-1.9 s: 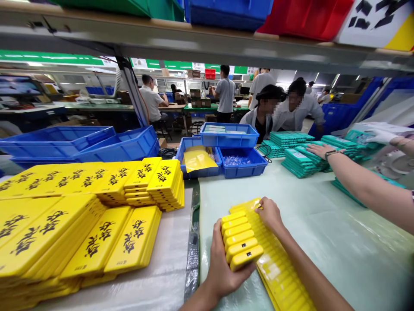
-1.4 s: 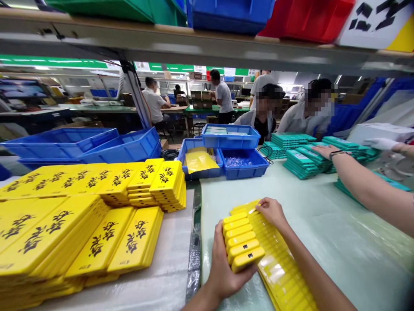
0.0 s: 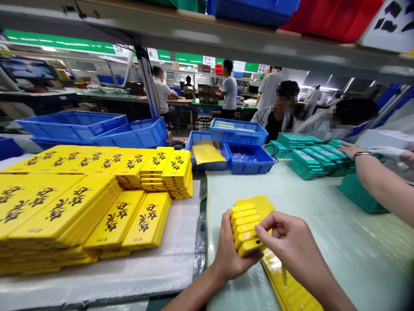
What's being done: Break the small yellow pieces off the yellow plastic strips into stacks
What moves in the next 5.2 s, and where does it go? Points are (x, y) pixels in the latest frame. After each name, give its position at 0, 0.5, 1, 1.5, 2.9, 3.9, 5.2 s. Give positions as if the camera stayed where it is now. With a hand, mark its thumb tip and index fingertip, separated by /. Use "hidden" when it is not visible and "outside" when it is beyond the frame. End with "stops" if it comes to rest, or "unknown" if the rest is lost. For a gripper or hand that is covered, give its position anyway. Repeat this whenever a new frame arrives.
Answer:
small yellow strip: (284, 275) (272, 215) (260, 240) (252, 243) hidden hidden hidden
left hand: (260, 254)/(232, 210) (262, 254)/(234, 209) (261, 254)/(233, 209) (261, 255)/(234, 209) (263, 258)/(237, 209) (264, 260)/(238, 208) (264, 263)/(239, 210)
right hand: (256, 228)/(261, 238) (284, 212)/(282, 213) (268, 229)/(272, 234) (259, 235)/(262, 241) (262, 213)/(256, 205) (270, 216)/(270, 225) (252, 220)/(253, 229)

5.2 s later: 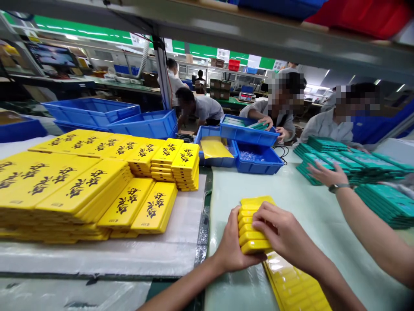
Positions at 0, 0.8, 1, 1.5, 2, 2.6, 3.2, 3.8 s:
right hand: (257, 218)/(257, 227) (257, 207)/(255, 213) (252, 214)/(250, 221) (250, 207)/(247, 213) (247, 201)/(244, 206) (260, 156)/(259, 160) (253, 153)/(256, 154) (257, 163)/(263, 147)

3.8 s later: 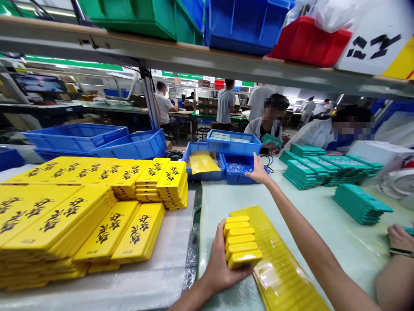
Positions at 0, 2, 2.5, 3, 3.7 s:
stack of yellow power banks: (241, 242) (308, 214) stops
stack of yellow power banks: (140, 232) (140, 232) (144, 240) (150, 239) (121, 236)
left hand: (254, 272)/(230, 219) (80, 264)/(79, 261) (126, 261)/(124, 267) (99, 272)/(86, 269) (108, 279)/(107, 266)
right hand: (245, 175)/(249, 159) (229, 214)/(227, 214) (133, 226)/(132, 233) (140, 235)/(139, 234) (113, 224)/(111, 234)

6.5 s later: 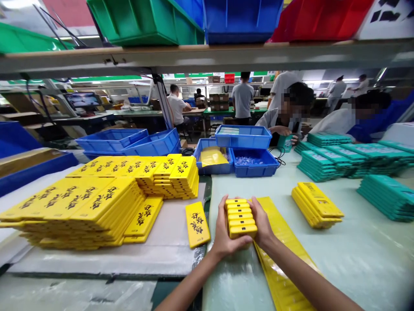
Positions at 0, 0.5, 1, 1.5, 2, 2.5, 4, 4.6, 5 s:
small yellow strip: hidden hidden hidden hidden hidden (271, 211) (259, 190) (235, 197) (235, 199)
left hand: (253, 241)/(228, 195) (249, 232)/(231, 197) (249, 233)/(230, 198) (249, 231)/(231, 198) (249, 232)/(230, 198) (249, 232)/(230, 198) (250, 235)/(230, 199) stops
right hand: (248, 196)/(236, 200) (270, 200)/(269, 201) (271, 210)/(272, 211) (272, 209)/(274, 206) (271, 210)/(272, 210) (270, 210)/(271, 210) (264, 189)/(267, 191) (240, 193)/(243, 195) (239, 193)/(241, 196)

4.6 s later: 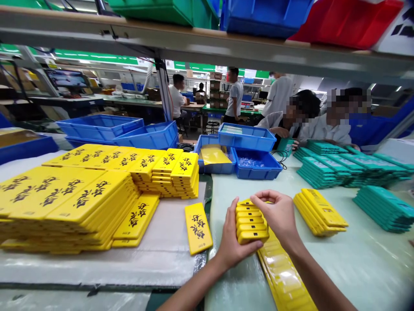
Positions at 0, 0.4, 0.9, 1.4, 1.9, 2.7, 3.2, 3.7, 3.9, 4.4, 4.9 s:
small yellow strip: (280, 213) (278, 215) (276, 219) (260, 198) (244, 205) hidden hidden hidden hidden hidden hidden
right hand: (252, 196)/(254, 199) (250, 197)/(252, 200) (258, 201)/(261, 206) (266, 191)/(266, 192) (250, 202)/(249, 205) (248, 193)/(248, 200) (284, 219)/(278, 218) (275, 222)/(276, 218) (276, 221)/(275, 218) (274, 211)/(277, 214) (263, 200)/(268, 204)

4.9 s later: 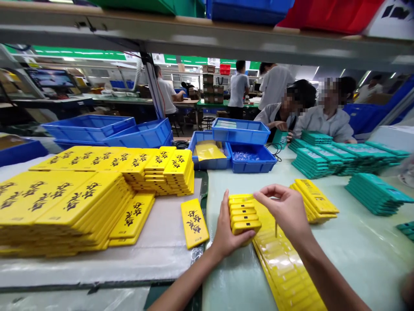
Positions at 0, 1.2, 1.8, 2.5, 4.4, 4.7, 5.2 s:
small yellow strip: (276, 229) (266, 200) (241, 207) (238, 212) hidden hidden hidden
left hand: (256, 233)/(227, 191) (257, 237)/(231, 195) (256, 235)/(231, 195) (255, 234)/(230, 195) (255, 230)/(235, 194) (256, 233)/(232, 193) (257, 235)/(231, 195)
right hand: (253, 193)/(260, 197) (269, 191)/(270, 190) (248, 201)/(249, 202) (249, 207)/(250, 203) (256, 183)/(241, 181) (271, 167)/(260, 170) (257, 209)/(261, 214)

